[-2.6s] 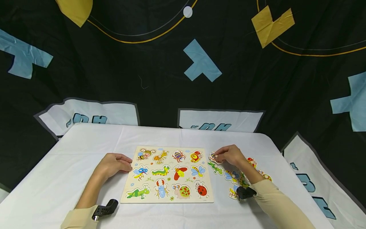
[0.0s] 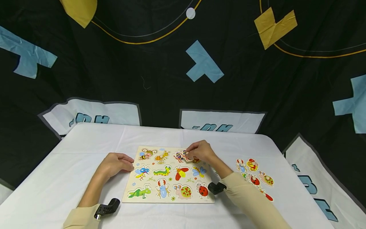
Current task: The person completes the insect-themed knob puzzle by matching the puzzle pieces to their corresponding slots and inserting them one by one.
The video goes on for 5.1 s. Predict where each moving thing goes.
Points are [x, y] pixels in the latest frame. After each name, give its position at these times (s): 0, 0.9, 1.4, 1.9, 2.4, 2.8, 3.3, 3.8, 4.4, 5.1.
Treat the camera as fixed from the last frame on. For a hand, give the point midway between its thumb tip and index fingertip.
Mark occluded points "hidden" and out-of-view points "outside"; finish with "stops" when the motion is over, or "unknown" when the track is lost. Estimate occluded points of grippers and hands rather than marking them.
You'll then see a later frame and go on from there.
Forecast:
spider puzzle piece: [188, 156] [181, 156] stops
right hand: [182, 153] [176, 154] [175, 154] [175, 155] [175, 155] [175, 156] [175, 155] [175, 155] [175, 154] [185, 150]

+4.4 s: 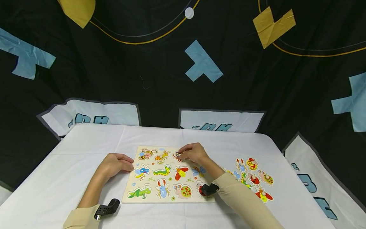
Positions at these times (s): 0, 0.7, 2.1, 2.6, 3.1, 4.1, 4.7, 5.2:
right hand: [175, 154] [185, 150] [210, 148] [218, 146] [228, 146] [242, 153] [244, 157] [246, 161]

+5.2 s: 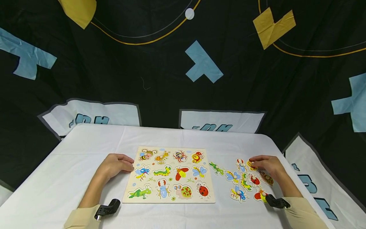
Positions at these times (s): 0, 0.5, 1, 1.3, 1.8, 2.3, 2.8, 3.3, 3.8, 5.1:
yellow and red bug puzzle piece: [252, 165] [252, 165] [252, 165] [251, 165] [252, 165] [252, 164] [251, 164] [249, 163] [248, 161] [239, 158]
right hand: [246, 161] [246, 163] [246, 163] [246, 163] [246, 163] [246, 162] [246, 162] [244, 160] [243, 158] [235, 155]

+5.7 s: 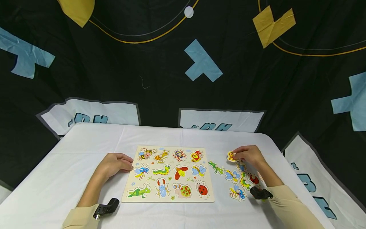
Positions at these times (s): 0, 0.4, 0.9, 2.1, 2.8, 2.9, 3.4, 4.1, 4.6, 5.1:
yellow and red bug puzzle piece: [233, 156] [228, 156] [223, 155] [211, 155] [203, 155] [202, 154] [198, 155] stops
right hand: [228, 153] [224, 152] [219, 151] [206, 151] [198, 152] [197, 151] [194, 152] [192, 154] stops

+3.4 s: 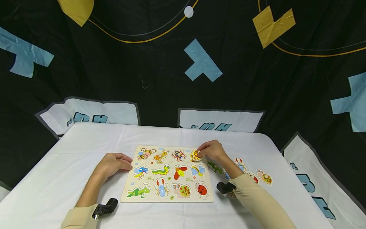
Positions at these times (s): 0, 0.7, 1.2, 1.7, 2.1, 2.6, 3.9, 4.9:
right hand: [193, 152] [191, 154] [190, 154] [190, 154] [191, 154] [191, 154] [204, 156] [218, 167]

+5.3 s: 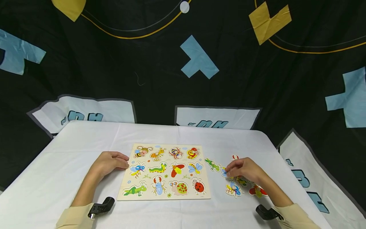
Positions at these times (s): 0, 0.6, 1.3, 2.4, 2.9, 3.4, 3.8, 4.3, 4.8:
blue and yellow mosquito puzzle piece: [233, 189] [233, 189] [233, 190] [233, 190] [233, 190] [231, 187] [229, 183] [225, 180] [218, 176]
right hand: [221, 171] [226, 181] [228, 186] [227, 188] [227, 188] [226, 184] [224, 181] [218, 177] [212, 174]

